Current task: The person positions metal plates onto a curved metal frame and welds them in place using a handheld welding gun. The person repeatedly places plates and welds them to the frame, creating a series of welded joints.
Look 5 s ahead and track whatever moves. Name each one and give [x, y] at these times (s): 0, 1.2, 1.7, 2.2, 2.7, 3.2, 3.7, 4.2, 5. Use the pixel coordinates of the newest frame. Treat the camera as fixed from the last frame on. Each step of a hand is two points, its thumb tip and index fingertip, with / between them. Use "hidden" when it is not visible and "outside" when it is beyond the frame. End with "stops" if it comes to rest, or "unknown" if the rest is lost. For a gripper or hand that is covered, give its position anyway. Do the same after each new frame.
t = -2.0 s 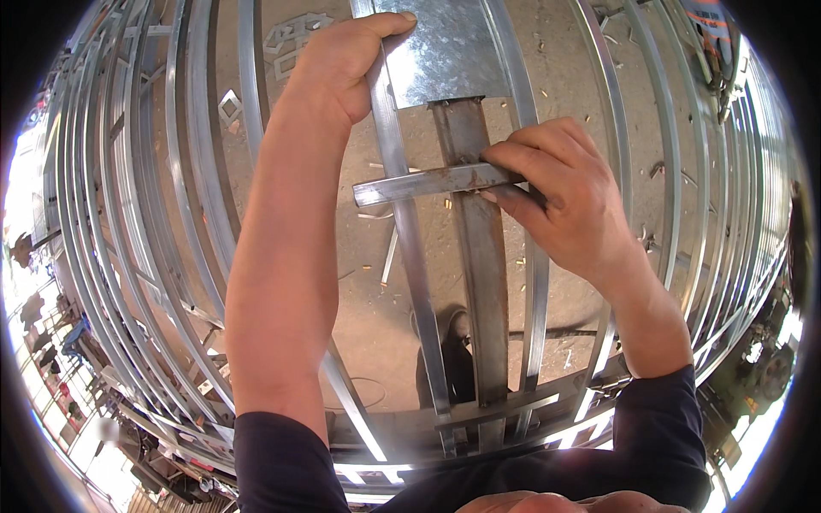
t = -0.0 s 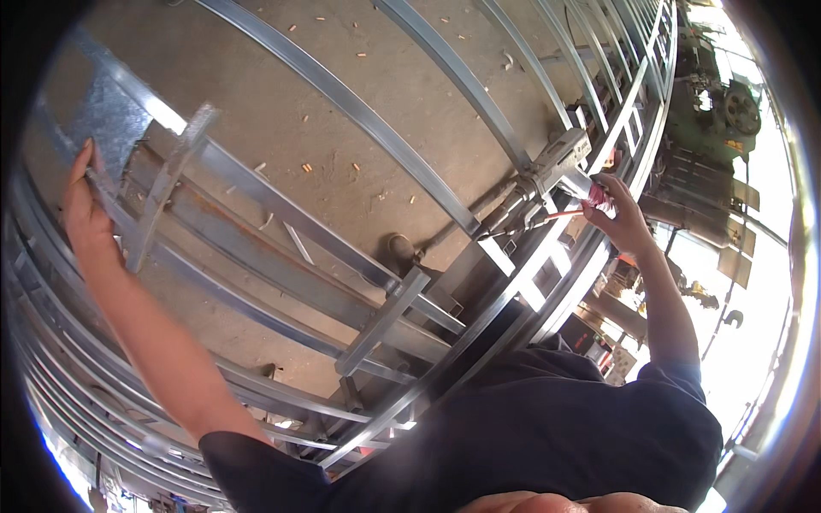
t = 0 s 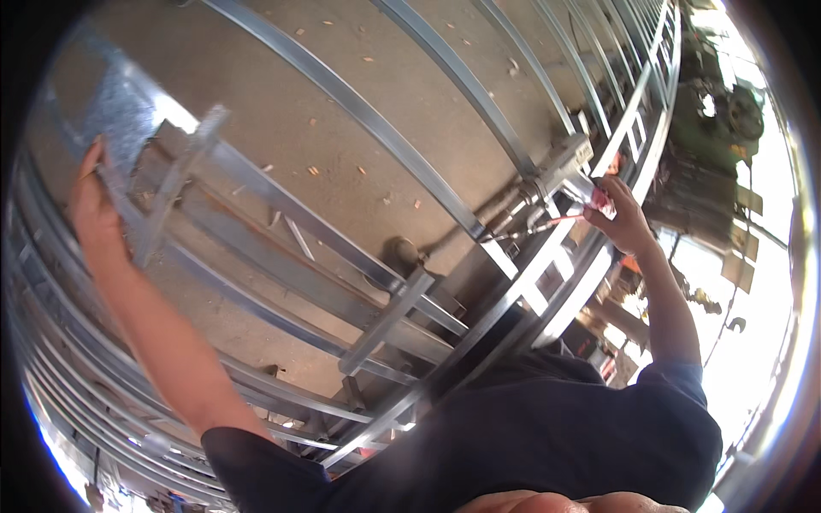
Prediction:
welding gun with red taped handle: [577, 178] hidden [143, 19] [123, 62] [119, 71] [116, 78] [120, 75] [122, 73] [189, 93]
left hand: [98, 137]/[108, 134] [119, 114]/[126, 110] [112, 124]/[122, 118] [113, 122]/[122, 113] [111, 124]/[121, 115] [111, 124]/[120, 115] [108, 125]/[119, 114] [110, 126]/[117, 119] [101, 131]/[111, 123]

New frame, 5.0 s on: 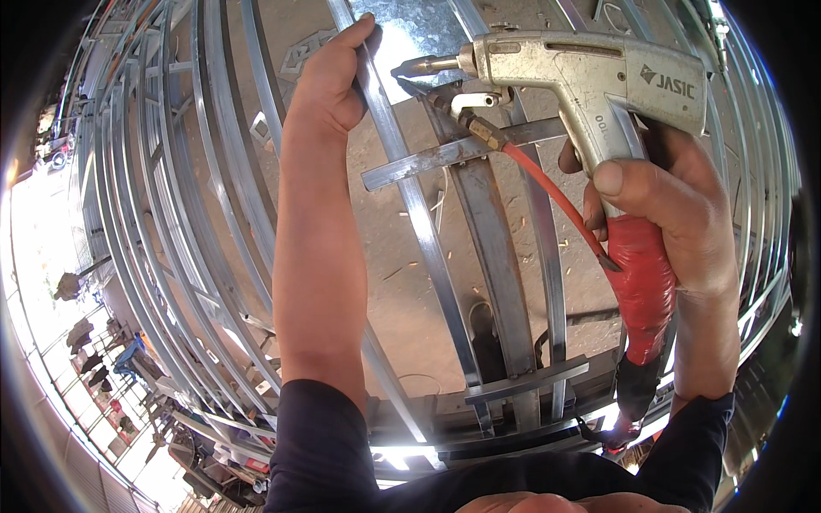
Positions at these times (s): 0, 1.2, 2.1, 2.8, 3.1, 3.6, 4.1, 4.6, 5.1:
welding gun with red taped handle: [597, 113] [583, 124] [588, 134] [713, 102] outside outside [424, 20] [428, 17] [451, 23]
left hand: [367, 24]/[380, 26] [379, 32]/[385, 35] [366, 11]/[381, 18] [394, 18]/[402, 29] [415, 16]/[417, 22] [425, 17]/[424, 30] [426, 23]/[427, 30] [431, 31]/[425, 32] [431, 28]/[427, 31]
right hand: [605, 174]/[577, 134] [582, 187]/[562, 153] [588, 200]/[573, 162] [711, 141]/[673, 118] outside/[574, 8] [458, 47]/[506, 25] [407, 68]/outside [413, 74]/[450, 3] [425, 98]/[508, 72]

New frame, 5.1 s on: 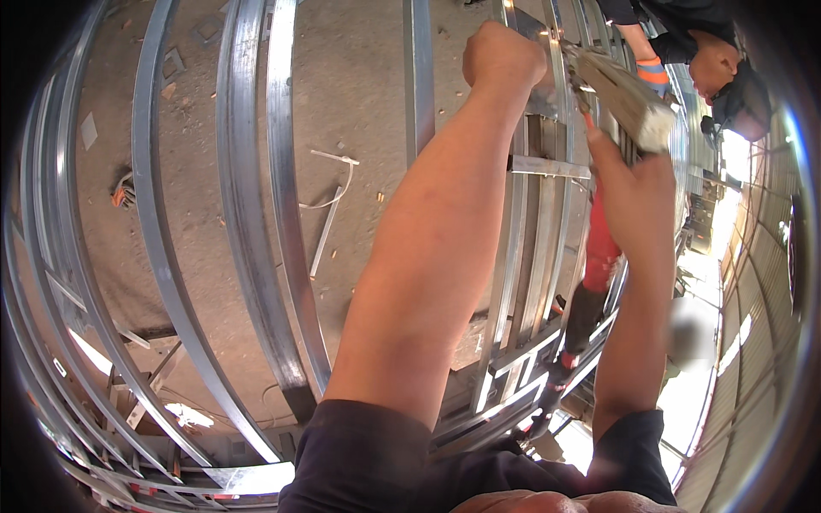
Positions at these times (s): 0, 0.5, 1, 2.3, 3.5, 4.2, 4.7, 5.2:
welding gun with red taped handle: [620, 113] [625, 212] [613, 207] [615, 215] [670, 374] [625, 225] [615, 219] [623, 211]
left hand: [528, 63]/[516, 60] [519, 63]/[510, 61] [512, 57]/[513, 64] [517, 48]/[502, 56] [471, 352]/[461, 332] [427, 425]/[410, 405] [432, 452]/[425, 430] [433, 456]/[428, 434]
right hand: [592, 138]/[608, 143] [601, 242]/[604, 242] [584, 237]/[591, 231] [592, 260]/[610, 234] [657, 397]/[654, 381] [606, 249]/[613, 232] [589, 241]/[602, 229] [597, 233]/[609, 226]

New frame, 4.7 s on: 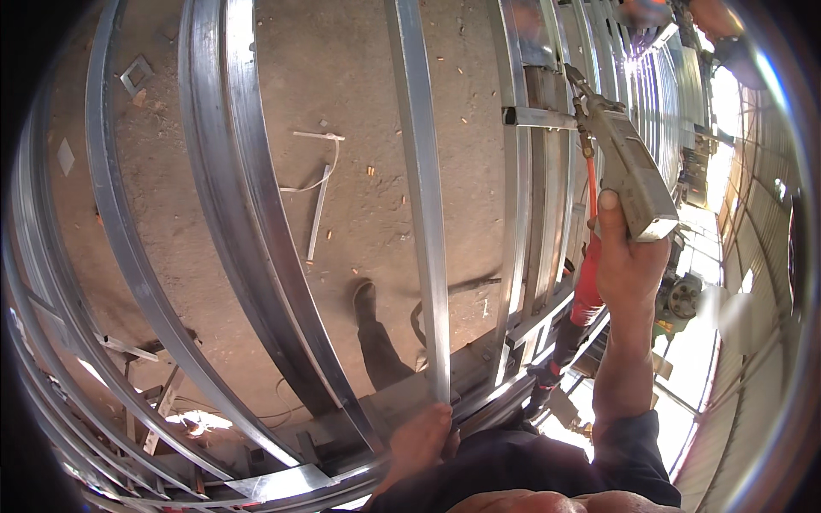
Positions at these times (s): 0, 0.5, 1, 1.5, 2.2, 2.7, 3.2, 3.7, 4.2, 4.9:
welding gun with red taped handle: [626, 173] [635, 164] [630, 149] [631, 146] [691, 207] [683, 317] [677, 375] [637, 419] [469, 431] [427, 375]
steel spacer jig with two crossbars: [545, 205] [545, 205] [545, 205] [545, 205] [545, 205] [545, 205] [569, 275] outside outside outside
left hand: [454, 432]/[445, 412] [456, 436]/[449, 416] [455, 438]/[450, 420] [456, 440]/[448, 419] [449, 435]/[446, 421] [504, 360]/[490, 338] [603, 286]/[565, 261] outside outside outside
right hand: [602, 197]/[612, 184] [609, 189]/[619, 181] [601, 169]/[613, 165] [604, 167]/[620, 156] [688, 238]/[683, 217] [676, 343]/[673, 319] [668, 394]/[666, 373] [635, 430]/[616, 420] [484, 444]/[449, 421] [435, 380]/[412, 369]

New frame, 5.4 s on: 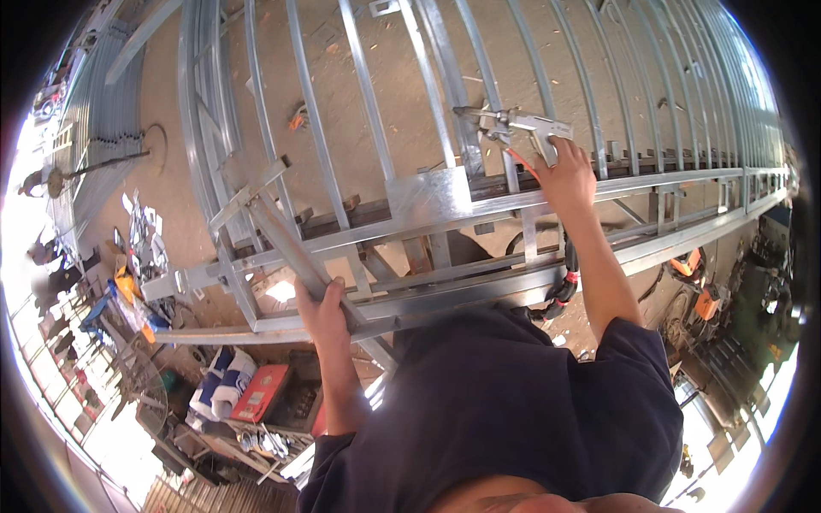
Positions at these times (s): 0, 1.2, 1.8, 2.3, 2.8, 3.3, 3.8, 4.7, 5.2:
welding gun with red taped handle: [539, 135] [542, 139] [542, 139] [542, 139] [542, 139] [542, 139] [542, 139] [562, 179] [643, 152]
steel spacer jig with two crossbars: [308, 272] [410, 122] [405, 85] stops
square galvanized metal plate: [430, 196] [531, 224] outside outside stops
left hand: [337, 279]/[319, 266] [419, 91]/[388, 89] [392, 58]/[352, 46] outside outside outside outside outside outside
right hand: [528, 165]/[541, 143] [550, 221]/[556, 218] outside outside outside outside outside [566, 212]/[580, 195] [608, 195]/[621, 187]

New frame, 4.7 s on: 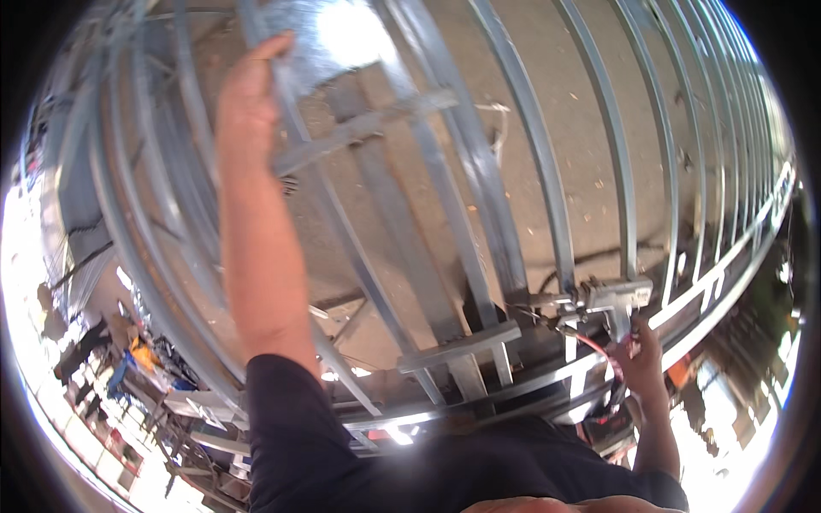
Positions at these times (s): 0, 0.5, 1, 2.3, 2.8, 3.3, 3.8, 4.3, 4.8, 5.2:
welding gun with red taped handle: [617, 308] [719, 350] hidden outside [359, 3] [363, 5] [371, 5] [465, 87] [446, 97] [428, 89]
square galvanized metal plate: [328, 36] [319, 33] [305, 43] [322, 50] [317, 51] [317, 52] [321, 48] stops
left hand: [283, 37]/[284, 41] [295, 30]/[304, 30] [291, 40]/[298, 39] [294, 39]/[301, 37] [289, 39]/[301, 37] [287, 39]/[299, 37] [290, 37]/[301, 35] [268, 30]/[291, 33] [270, 23]/[303, 7] [266, 19]/[305, 6]
right hand: [617, 346]/[633, 318] [668, 364]/[682, 345] unknown

